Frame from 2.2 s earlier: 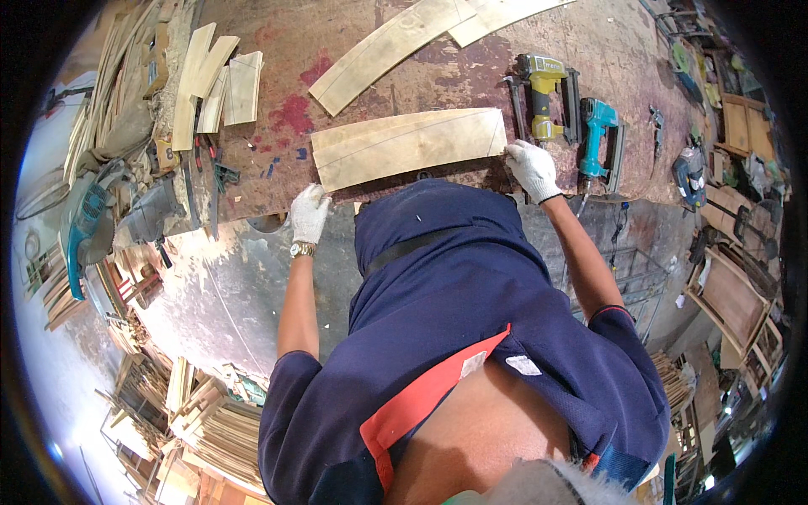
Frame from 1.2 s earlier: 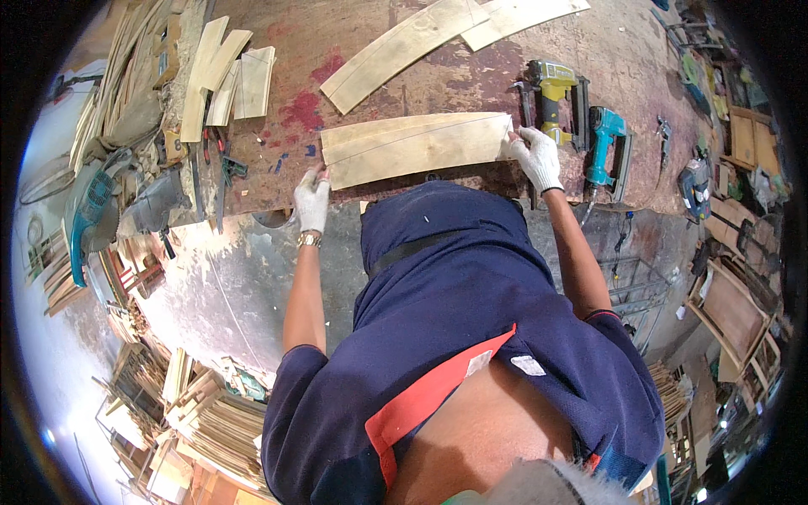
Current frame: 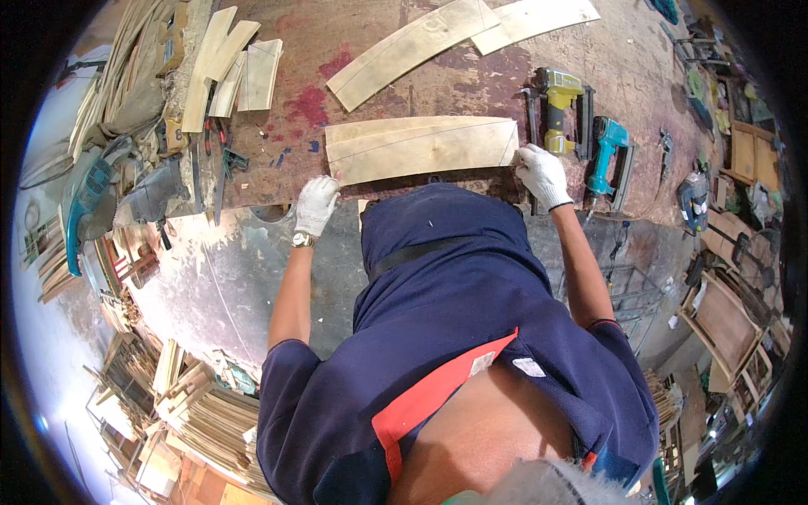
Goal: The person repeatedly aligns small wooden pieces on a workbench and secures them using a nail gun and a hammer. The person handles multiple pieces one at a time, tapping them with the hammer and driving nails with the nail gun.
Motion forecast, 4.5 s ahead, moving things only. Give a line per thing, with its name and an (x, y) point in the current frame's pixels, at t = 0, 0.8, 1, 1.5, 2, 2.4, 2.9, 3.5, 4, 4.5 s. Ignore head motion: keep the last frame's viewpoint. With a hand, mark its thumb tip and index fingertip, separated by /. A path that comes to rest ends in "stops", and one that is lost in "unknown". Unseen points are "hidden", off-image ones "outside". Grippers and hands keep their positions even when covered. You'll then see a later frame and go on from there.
curved pale wooden plank: (423, 148) (427, 143) (425, 145) (416, 151) (416, 151) (398, 146) (412, 149) (412, 138) (398, 125) (399, 126)
teal nail gun: (610, 158) (613, 147) (635, 149) (525, 158) (519, 155) (443, 151) (479, 144) (609, 142) (607, 149) (607, 149)
metal claw hammer: (532, 124) (532, 124) (532, 124) (532, 124) (532, 124) (532, 124) (532, 124) (532, 124) (530, 130) (445, 90)
left hand: (339, 194)/(337, 182) (354, 171)/(351, 169) (352, 173)/(348, 171) (350, 177)/(342, 179) (349, 178)/(334, 180) (353, 172)/(335, 180) (346, 169)/(341, 177) (338, 160)/(346, 161) (347, 175)/(348, 173) (351, 175)/(352, 175)
right hand: (520, 168)/(521, 158) (601, 150)/(629, 145) (611, 142)/(617, 148) (523, 172)/(529, 153) (515, 167)/(522, 144) (459, 174)/(454, 146) (487, 161)/(487, 143) (603, 150)/(624, 133) (526, 178)/(538, 157) (492, 140)/(491, 126)

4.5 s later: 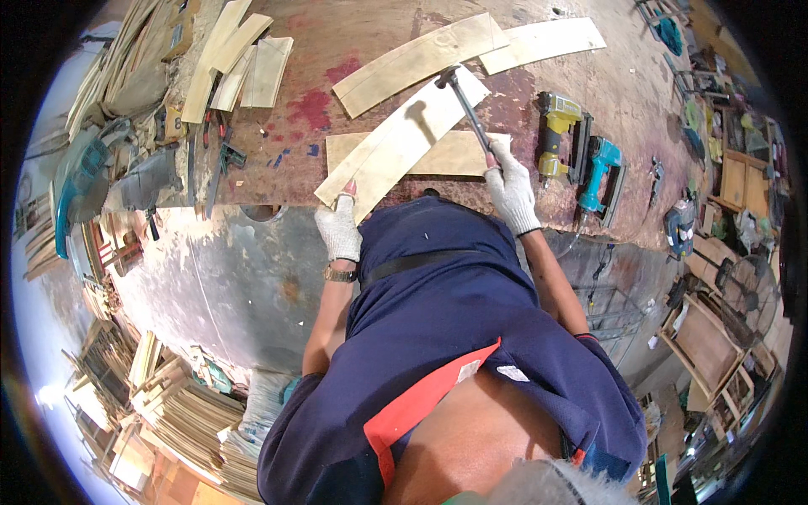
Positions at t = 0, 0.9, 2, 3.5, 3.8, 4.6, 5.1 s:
curved pale wooden plank: (401, 136) (404, 135) (427, 141) (432, 141) (431, 142) (430, 141) (424, 123)
metal claw hammer: (470, 114) (497, 105) (528, 146) (378, 187) (425, 157) (513, 171) (528, 187)
left hand: (350, 182)/(349, 181) (353, 182)/(352, 182) (339, 187)/(351, 158) (368, 127)/(354, 112) (367, 131)/(352, 116) (386, 181)/(368, 140) (352, 169)/(343, 155)
right hand: (491, 159)/(492, 144) (507, 153)/(514, 138) (525, 168)/(528, 169) (427, 176)/(422, 166) (471, 151)/(469, 139) (523, 165)/(523, 162) (537, 176)/(533, 182)

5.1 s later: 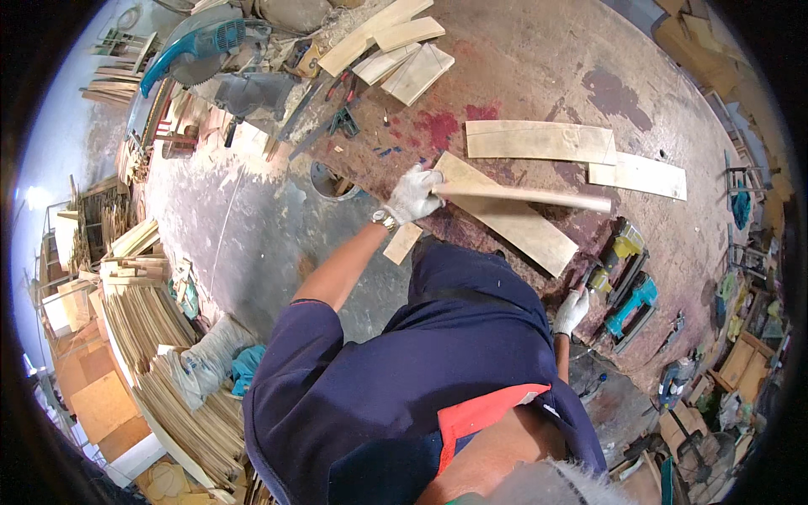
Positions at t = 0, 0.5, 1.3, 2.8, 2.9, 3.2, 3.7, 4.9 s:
curved pale wooden plank: (521, 194) (474, 83) (413, 36) stops
curved pale wooden plank with knot: (540, 139) (540, 139) (558, 139) (511, 223) stops
metal claw hammer: (583, 285) (587, 281) (608, 260) (621, 277) stops
left hand: (443, 198)/(443, 182) (351, 96)/(378, 99) (507, 155)/(507, 117) (430, 203)/(420, 198) (432, 209)/(422, 204) (430, 211)/(420, 203) (422, 207)/(420, 200) (432, 192)/(431, 182)
right hand: (581, 284)/(575, 288) (574, 286)/(574, 285) (582, 268)/(590, 266) (569, 272)/(572, 269) (570, 274)/(573, 271) (566, 284)/(572, 276) (569, 285)/(569, 278) (573, 266)/(578, 264)

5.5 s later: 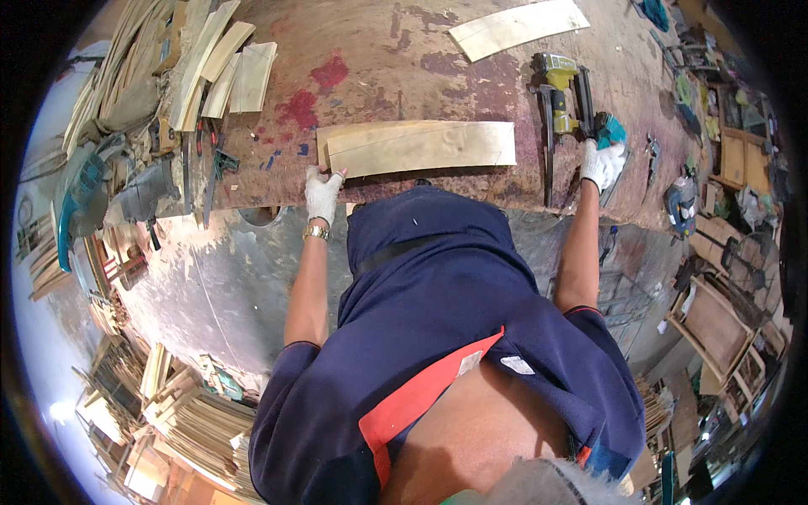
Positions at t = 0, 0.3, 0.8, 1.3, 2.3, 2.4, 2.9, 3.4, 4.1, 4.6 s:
curved pale wooden plank with knot: (422, 146) (424, 146) (419, 148) (414, 147) (396, 145) (397, 144) (419, 153) (373, 120) (379, 109) (380, 109)
teal nail gun: (607, 141) (609, 143) (552, 157) (509, 160) (437, 153) (438, 153) (588, 144) (605, 153) (604, 160) (604, 160)
metal claw hammer: (548, 139) (548, 139) (548, 139) (548, 139) (548, 139) (548, 139) (548, 139) (548, 139) (432, 96) (426, 48)
left hand: (344, 170)/(326, 170) (349, 169)/(330, 166) (346, 174)/(336, 178) (346, 172)/(336, 178) (350, 169)/(338, 174) (350, 169)/(339, 174) (343, 153)/(341, 165) (298, 169)/(308, 166) (351, 169)/(355, 167) (355, 171)/(359, 169)
right hand: (594, 141)/(620, 144) (596, 143)/(625, 148) (546, 171)/(543, 162) (507, 173)/(507, 162) (447, 171)/(447, 149) (447, 170)/(448, 148) (583, 146)/(597, 131) (592, 154)/(610, 144) (467, 137)/(465, 116) (467, 108)/(464, 73)

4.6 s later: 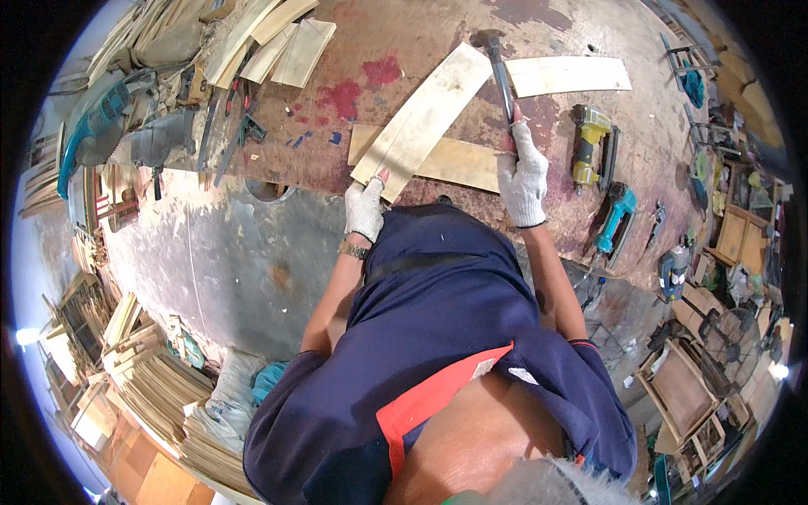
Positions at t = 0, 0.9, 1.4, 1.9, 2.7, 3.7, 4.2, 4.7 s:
curved pale wooden plank with knot: (422, 119) (421, 120) (425, 117) (425, 115) (420, 108) (445, 109) stops
metal claw hammer: (504, 82) (474, 108) (459, 125) (441, 157) (465, 140) (491, 111) (465, 119) (422, 137)
left hand: (382, 172)/(385, 171) (382, 170)/(383, 171) (385, 169)/(386, 172) (384, 168)/(388, 171) (375, 162)/(366, 163) (394, 138)/(370, 117) (390, 138)/(370, 117) (389, 143)/(375, 122)
right hand: (508, 142)/(516, 109) (492, 151)/(489, 122) (488, 171)/(483, 143) (478, 188)/(468, 167) (488, 179)/(484, 153) (495, 155)/(498, 132) (482, 159)/(481, 136) (454, 167)/(445, 147)

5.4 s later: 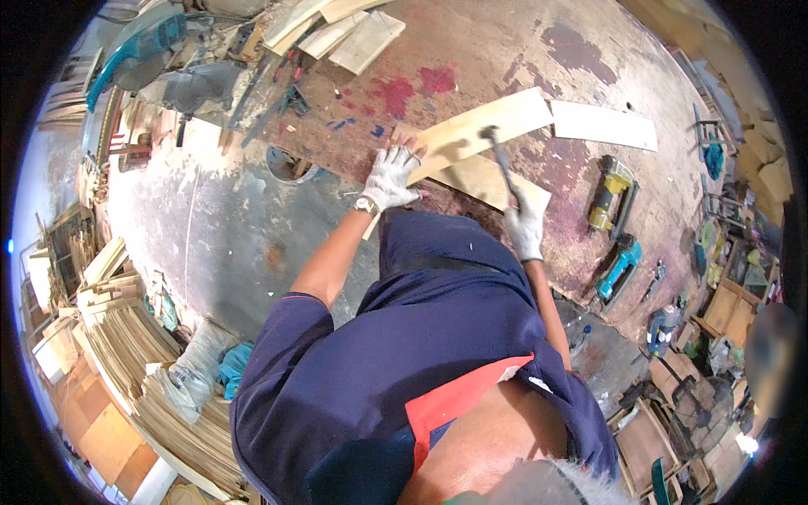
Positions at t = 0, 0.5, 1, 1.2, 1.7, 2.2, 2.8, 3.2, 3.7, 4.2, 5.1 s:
curved pale wooden plank with knot: (475, 129) (458, 110) outside outside stops
curved whitish wooden plank: (606, 125) (606, 125) (606, 125) (606, 125) (614, 131) (583, 135) (468, 177) (472, 177) (464, 193) (463, 193) (432, 206)
flat tan wooden board: (473, 175) (473, 175) (473, 175) (473, 175) (473, 175) (473, 175) (473, 175) (478, 156) (470, 174) (468, 174) (435, 186)
metal claw hammer: (504, 167) (573, 222) (570, 218) (569, 213) (587, 204) (594, 209) (593, 220) stops
left hand: (424, 192)/(424, 145) (409, 143)/(409, 142) (241, 32)/(267, 25) (371, 30)/(364, 33) (563, 138)/(557, 105) (514, 152)/(510, 127) (378, 166)/(368, 133) (386, 167)/(380, 153) (372, 188)/(368, 171) (364, 182)/(363, 171) (341, 220)/(337, 212)
right hand: (513, 199)/(515, 183) (560, 239)/(565, 234) (557, 234)/(558, 234) (557, 232)/(555, 235) (575, 224)/(573, 229) (583, 230)/(585, 236) (543, 224)/(546, 227) (529, 221)/(542, 212) (531, 244)/(533, 230) (525, 245)/(527, 235) (511, 238)/(510, 229)

